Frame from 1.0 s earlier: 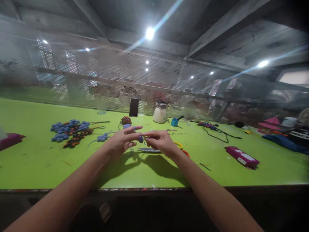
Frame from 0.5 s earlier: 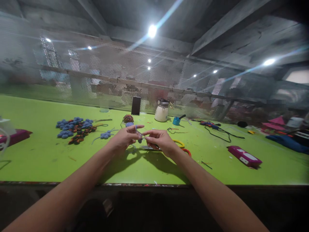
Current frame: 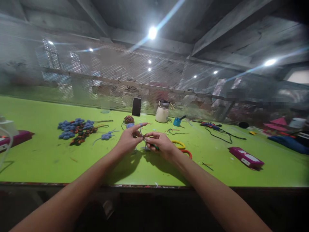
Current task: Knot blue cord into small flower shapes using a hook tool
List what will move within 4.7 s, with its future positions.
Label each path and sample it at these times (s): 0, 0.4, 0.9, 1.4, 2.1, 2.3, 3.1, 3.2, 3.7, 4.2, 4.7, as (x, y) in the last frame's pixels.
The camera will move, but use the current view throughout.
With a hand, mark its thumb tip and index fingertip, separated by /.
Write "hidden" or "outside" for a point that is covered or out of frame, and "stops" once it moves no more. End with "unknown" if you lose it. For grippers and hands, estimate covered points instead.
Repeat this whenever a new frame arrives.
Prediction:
small blue cord flower: (142, 137) (144, 136) (139, 136) (139, 137) (139, 138) (140, 139) (140, 134) (138, 134) (141, 141) (143, 136) (137, 133)
green-handled crochet hook: (152, 144) (152, 142) (149, 135) (149, 136) (146, 137) (145, 136) (148, 133) (150, 134) (146, 136) (147, 132) (148, 133)
left hand: (144, 138)/(147, 124) (146, 134)/(144, 121) (140, 133)/(141, 121) (140, 134)/(143, 123) (141, 138)/(146, 128) (142, 139)/(147, 127) (139, 132)/(142, 121) (137, 132)/(139, 125) (144, 139)/(141, 120) (144, 132)/(139, 116) (138, 131)/(140, 118)
right hand: (145, 139)/(145, 138) (146, 135)/(147, 135) (148, 137)/(148, 137) (149, 138)/(148, 139) (147, 139)/(148, 140) (146, 139)/(147, 140) (148, 136)/(149, 136) (149, 137)/(149, 137) (146, 138)/(147, 139) (148, 133)/(149, 135) (149, 137)/(150, 137)

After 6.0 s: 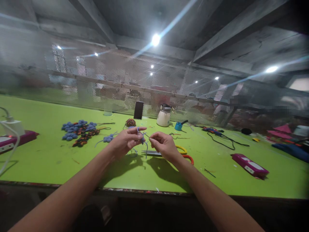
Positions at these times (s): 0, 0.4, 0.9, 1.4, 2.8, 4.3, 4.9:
left hand: (143, 137)/(146, 128) (147, 142)/(147, 122) (148, 137)/(146, 121) (139, 133)/(142, 121) (141, 135)/(146, 122) (147, 140)/(147, 124) (147, 140)/(148, 124)
right hand: (149, 140)/(150, 141) (148, 140)/(150, 142) (151, 137)/(152, 139) (152, 140)/(152, 140) (151, 138)/(153, 139) (151, 139)/(147, 132) (154, 137)/(150, 130)

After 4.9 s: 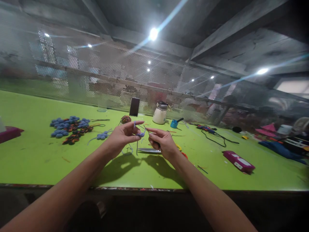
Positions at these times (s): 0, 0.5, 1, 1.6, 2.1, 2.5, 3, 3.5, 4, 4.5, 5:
small blue cord flower: (141, 135) (139, 143) (140, 143) (139, 145) (138, 147) (137, 147) (137, 142) (138, 142) (138, 142) stops
green-handled crochet hook: (150, 135) (149, 143) (152, 141) (148, 144) (142, 147) (142, 145) (142, 143) (142, 141) (148, 141) (148, 142) hidden
left hand: (142, 138)/(144, 122) (142, 146)/(145, 135) (141, 144)/(144, 135) (139, 145)/(143, 137) (139, 147)/(143, 141) (137, 148)/(143, 141) (138, 143)/(141, 136) (139, 142)/(141, 134) (140, 143)/(142, 135) (139, 142)/(141, 135) (140, 143)/(142, 137)
right hand: (150, 135)/(146, 128) (148, 144)/(140, 142) (151, 145)/(142, 142) (150, 147)/(141, 145) (151, 150)/(138, 148) (150, 153)/(141, 151) (154, 148)/(140, 140) (152, 145)/(140, 140) (147, 144)/(140, 140) (149, 144)/(142, 141) (150, 146)/(141, 144)

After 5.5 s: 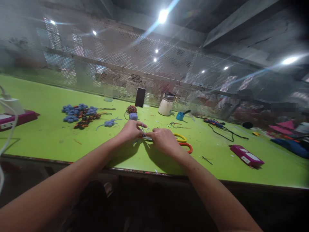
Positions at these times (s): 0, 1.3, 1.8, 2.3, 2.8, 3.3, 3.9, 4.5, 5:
small blue cord flower: (143, 134) (144, 140) (146, 157) (146, 157) (143, 160) (131, 207) (143, 194) (131, 207) outside
green-handled crochet hook: hidden (152, 140) (156, 157) (158, 158) (155, 166) (141, 213) (150, 198) (140, 218) outside
left hand: (144, 135)/(147, 128) (146, 139)/(148, 130) (145, 160)/(143, 152) (149, 158)/(147, 118) (141, 166)/(140, 120) (140, 176)/(142, 175) (148, 205)/(136, 142) (133, 231)/(130, 148) outside/(132, 152)
right hand: (155, 139)/(145, 136) (159, 146)/(152, 143) (162, 167)/(153, 159) (164, 167)/(149, 152) (154, 175)/(145, 153) (154, 225)/(138, 213) (154, 209)/(146, 188) outside/(134, 204) outside

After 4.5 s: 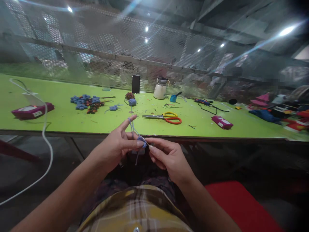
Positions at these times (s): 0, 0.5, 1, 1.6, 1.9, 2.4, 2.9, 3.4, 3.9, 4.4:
small blue cord flower: (142, 142) (143, 147) (139, 145) (139, 144) (140, 146) (142, 150) (143, 154) (143, 155) (141, 148) (138, 149)
green-handled crochet hook: (147, 144) (149, 146) (148, 147) (147, 147) (147, 148) (151, 150) (152, 153) (153, 157) (144, 143) (144, 148)
left hand: (144, 144)/(136, 117) (145, 151)/(138, 117) (142, 149)/(136, 118) (142, 151)/(137, 121) (144, 152)/(141, 123) (147, 157)/(143, 126) (143, 160)/(144, 129) (147, 161)/(145, 127) (146, 150)/(138, 128) (136, 143)/(136, 129)
right hand: (149, 148)/(143, 140) (155, 151)/(150, 149) (152, 151)/(147, 150) (152, 151)/(149, 153) (152, 153)/(150, 154) (158, 154)/(154, 151) (163, 154)/(156, 154) (160, 159)/(155, 158) (149, 151)/(144, 147) (146, 150)/(143, 149)

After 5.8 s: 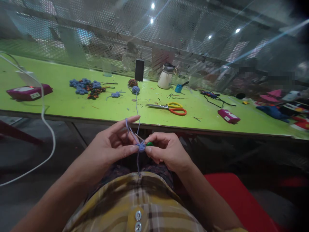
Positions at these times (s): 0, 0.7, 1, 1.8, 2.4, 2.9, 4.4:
small blue cord flower: (141, 148) (139, 150) (138, 150) (141, 157) (139, 149) (136, 150) (135, 147)
green-handled crochet hook: (147, 143) (147, 145) (145, 145) (146, 148) (144, 142) stops
left hand: (141, 146)/(139, 118) (139, 148)/(140, 121) (138, 147)/(139, 124) (138, 157)/(145, 136) (138, 149)/(141, 132) (133, 149)/(137, 123) (136, 145)/(137, 123)
right hand: (144, 150)/(144, 148) (144, 153)/(143, 151) (141, 154)/(141, 151) (148, 157)/(142, 154) (144, 150)/(141, 146) (141, 150)/(137, 148) (138, 145)/(139, 146)

